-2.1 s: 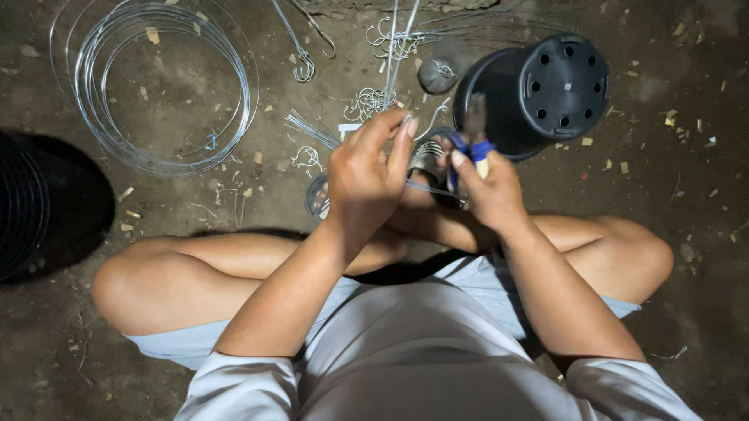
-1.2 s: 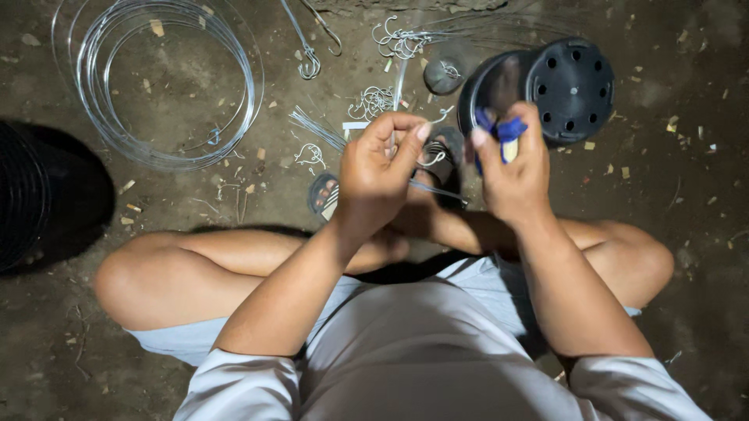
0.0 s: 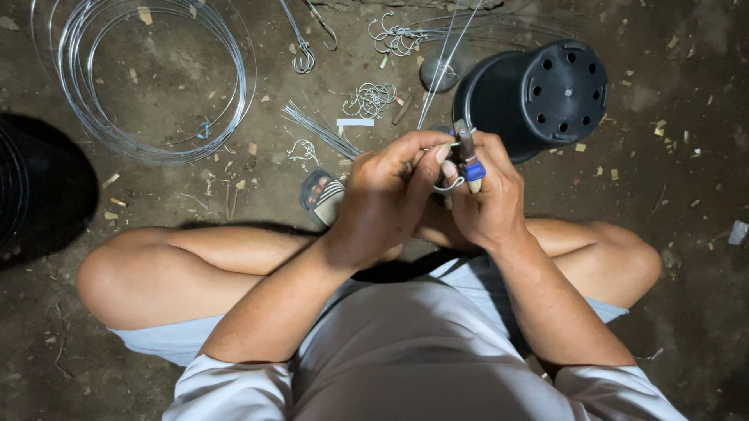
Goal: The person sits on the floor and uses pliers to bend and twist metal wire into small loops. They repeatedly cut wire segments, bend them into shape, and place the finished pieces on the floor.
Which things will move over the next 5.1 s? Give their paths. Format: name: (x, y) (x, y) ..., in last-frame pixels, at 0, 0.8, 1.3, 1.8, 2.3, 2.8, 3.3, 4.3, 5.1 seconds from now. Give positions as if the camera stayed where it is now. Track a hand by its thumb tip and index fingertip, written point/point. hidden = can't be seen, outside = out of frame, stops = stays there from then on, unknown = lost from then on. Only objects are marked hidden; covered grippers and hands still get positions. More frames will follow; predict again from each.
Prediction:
pliers with blue and cream handles: (470, 161) (472, 162) (480, 168) (481, 174) (481, 173) (475, 165) (466, 172) (470, 162) (472, 160)
small wire hook with an eye: (448, 145) (450, 143) (461, 148) (464, 153) (461, 152) (453, 143) (442, 158) (446, 149) (452, 141)
long folded wire strand: (438, 70) (437, 71) (448, 79) (450, 81) (449, 81) (432, 75) (459, 86) stops
left hand: (441, 157)/(451, 144) (441, 151)/(453, 138) (448, 162)/(458, 147) (451, 160)/(463, 155) (450, 163)/(461, 158) (444, 154)/(454, 149) (466, 165)/(445, 162) (447, 153)/(458, 157) (446, 156)/(450, 143)
right hand: (446, 166)/(450, 154) (451, 167)/(452, 153) (459, 170)/(482, 134) (455, 170)/(456, 162) (456, 169)/(457, 161) (459, 165)/(457, 154) (451, 170)/(446, 159) (457, 182)/(451, 153) (452, 173)/(457, 130)

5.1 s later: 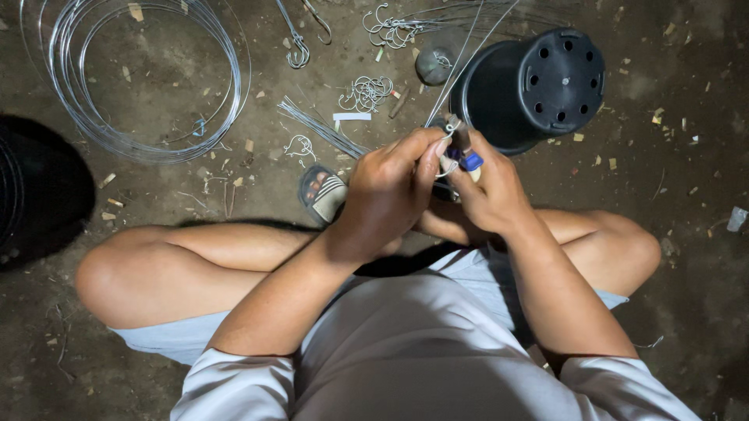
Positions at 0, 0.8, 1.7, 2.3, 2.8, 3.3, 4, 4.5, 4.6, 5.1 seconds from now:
pliers with blue and cream handles: (467, 153) (458, 155) (482, 176) (484, 177) (481, 166) (478, 168) (511, 125) (567, 87) (565, 86) (565, 102)
small wire hook with an eye: (446, 133) (440, 138) (463, 166) (465, 166) (455, 147) (447, 146) (448, 143) (429, 130) (420, 127) (434, 139)
long folded wire strand: (454, 76) (452, 75) (473, 101) (465, 93) (453, 76) (449, 75) (461, 80) (440, 73) (424, 68) (438, 97)
left hand: (440, 149)/(444, 136) (437, 150)/(442, 145) (459, 176)/(464, 172) (463, 173)/(466, 168) (450, 160)/(457, 154) (444, 159)/(449, 156) (437, 157)/(440, 143) (422, 144)/(423, 129) (417, 139)/(416, 121) (429, 150)/(431, 134)
right hand: (447, 167)/(451, 123) (447, 163)/(450, 120) (463, 168)/(471, 153) (461, 167)/(470, 159) (466, 175)/(447, 135) (454, 177)/(458, 160) (486, 129)/(492, 123) (555, 101)/(588, 93) (550, 98)/(584, 92) (477, 97)/(455, 92)

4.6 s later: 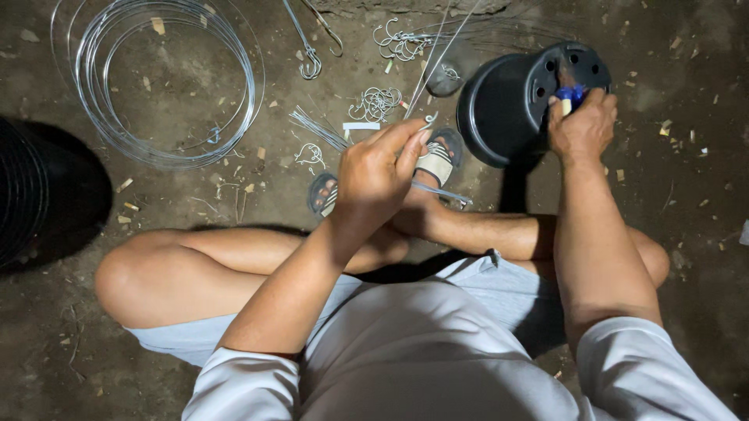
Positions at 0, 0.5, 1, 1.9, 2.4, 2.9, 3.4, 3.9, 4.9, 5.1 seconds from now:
small wire hook with an eye: (426, 124) (439, 138) (387, 101) (398, 111) (423, 139) (430, 159) (430, 199) (422, 183) (434, 194) (429, 191)
long folded wire strand: (431, 68) (444, 98) (465, 114) (455, 194) (434, 151) (450, 124) (463, 86) (489, 103) (444, 204) (430, 194)
left hand: (424, 135)/(423, 119) (435, 148)/(437, 133) (395, 112)/(398, 98) (398, 121)/(402, 101) (407, 157)/(423, 132) (409, 173)/(429, 152) (420, 205)/(430, 192) (419, 199)/(425, 178) (423, 202)/(430, 188) (423, 198)/(428, 187)
right hand: (554, 103)/(588, 97) (482, 98)/(460, 94) (468, 118)/(455, 125) (435, 154)/(427, 162) (434, 126)/(427, 123) (467, 76)/(462, 82) outside/(539, 12) outside/(633, 10) (435, 155)/(400, 168) (448, 146)/(420, 155)

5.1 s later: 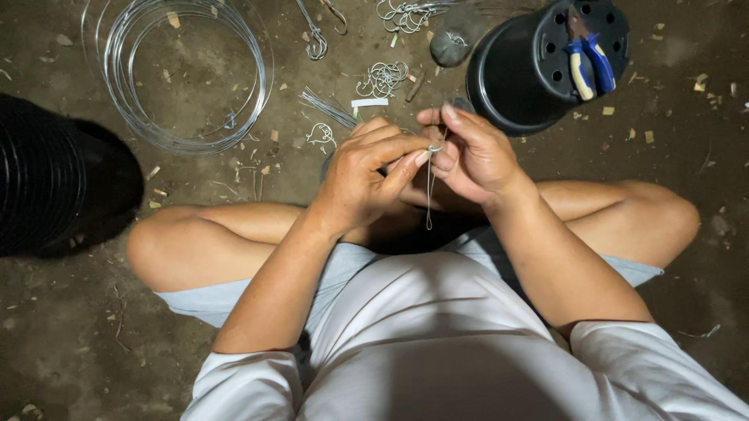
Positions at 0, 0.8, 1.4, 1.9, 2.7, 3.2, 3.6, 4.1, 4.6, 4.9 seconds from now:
small wire hook with an eye: (429, 150) (436, 168) (429, 156) (421, 141) (414, 126) (431, 148) (435, 157) (439, 158) (437, 163) (417, 135)
long folded wire strand: (435, 158) (456, 113) (460, 86) (475, 77) (513, 66) (470, 76) (456, 83) (471, 76) (472, 74) (524, 78)
left hand: (424, 157)/(429, 145) (428, 178)/(436, 165) (431, 177)/(430, 147) (424, 159)/(428, 136) (410, 131)/(413, 121) (425, 156)/(428, 143) (424, 161)/(429, 150) (427, 163)/(432, 150) (434, 170)/(431, 157) (420, 141)/(414, 130)
right hand: (451, 106)/(423, 118) (460, 75)/(455, 86) (469, 55)/(460, 60) (458, 98)/(445, 75) (467, 100)/(473, 67) (468, 88)/(466, 86) (460, 103)/(440, 101) (461, 85)/(455, 96) (464, 83)/(459, 95) (493, 73)/(489, 81)

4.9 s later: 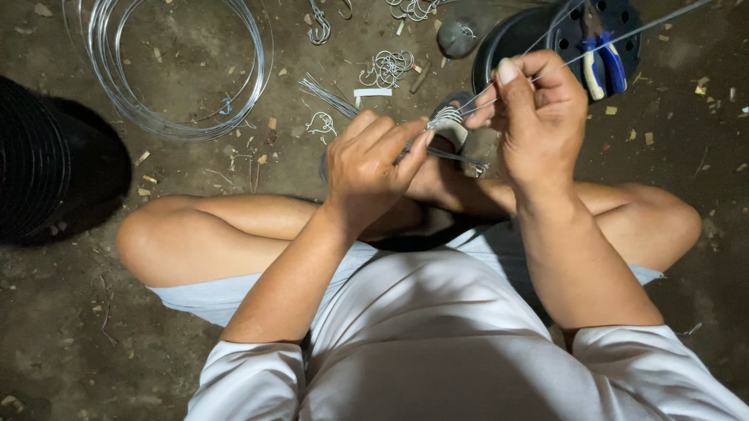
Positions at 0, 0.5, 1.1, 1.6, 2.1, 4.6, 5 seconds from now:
small wire hook with an eye: (426, 129) (421, 138) (406, 153) (370, 182) (274, 180) hidden hidden
long folded wire strand: (538, 72) (547, 71) (496, 80) (504, 125) (467, 98) hidden hidden
left hand: (429, 135)/(423, 123) (426, 146)/(425, 138) (414, 158)/(414, 156) (383, 186)/(383, 182) (292, 180)/(294, 174) (315, 53)/(307, 51) (313, 115)/(307, 108)
right hand: (507, 66)/(502, 74) (490, 86)/(484, 93) (480, 111)/(481, 125) (435, 182)/(439, 162) (530, 91)/(520, 74) (491, 132)/(486, 121) (474, 168)/(471, 165)

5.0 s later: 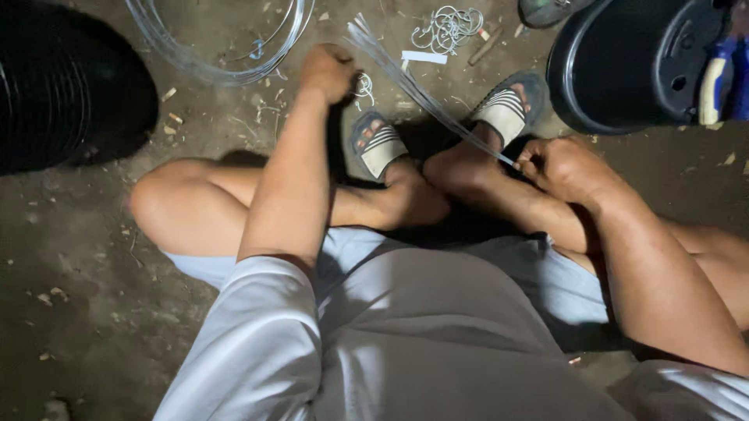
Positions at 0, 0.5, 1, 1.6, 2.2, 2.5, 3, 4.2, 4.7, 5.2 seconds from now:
bundle of straight wire strands: (424, 101) (438, 123) (443, 76) (432, 83) (430, 79) (407, 62) (397, 61) (413, 85) stops
long folded wire strand: hidden hidden hidden hidden (505, 93) (553, 127) (526, 147) (631, 94) (542, 76) (563, 74)
left hand: (355, 68)/(350, 58) (455, 142)/(454, 137) (440, 94)/(456, 73) (447, 100)/(458, 83) (438, 92)/(449, 75) (417, 77)/(427, 59) (407, 75)/(416, 64) (337, 79)/(330, 69) (336, 65)/(336, 64) (403, 49)/(399, 42)
right hand: (523, 166)/(521, 160) (530, 176)/(530, 177) (586, 134)/(574, 118) (592, 108)/(595, 89) (655, 120)/(664, 113) (715, 181)/(712, 165) (647, 230)/(636, 218) (598, 177)/(581, 157) (554, 158)/(535, 151) (560, 149)/(546, 134)

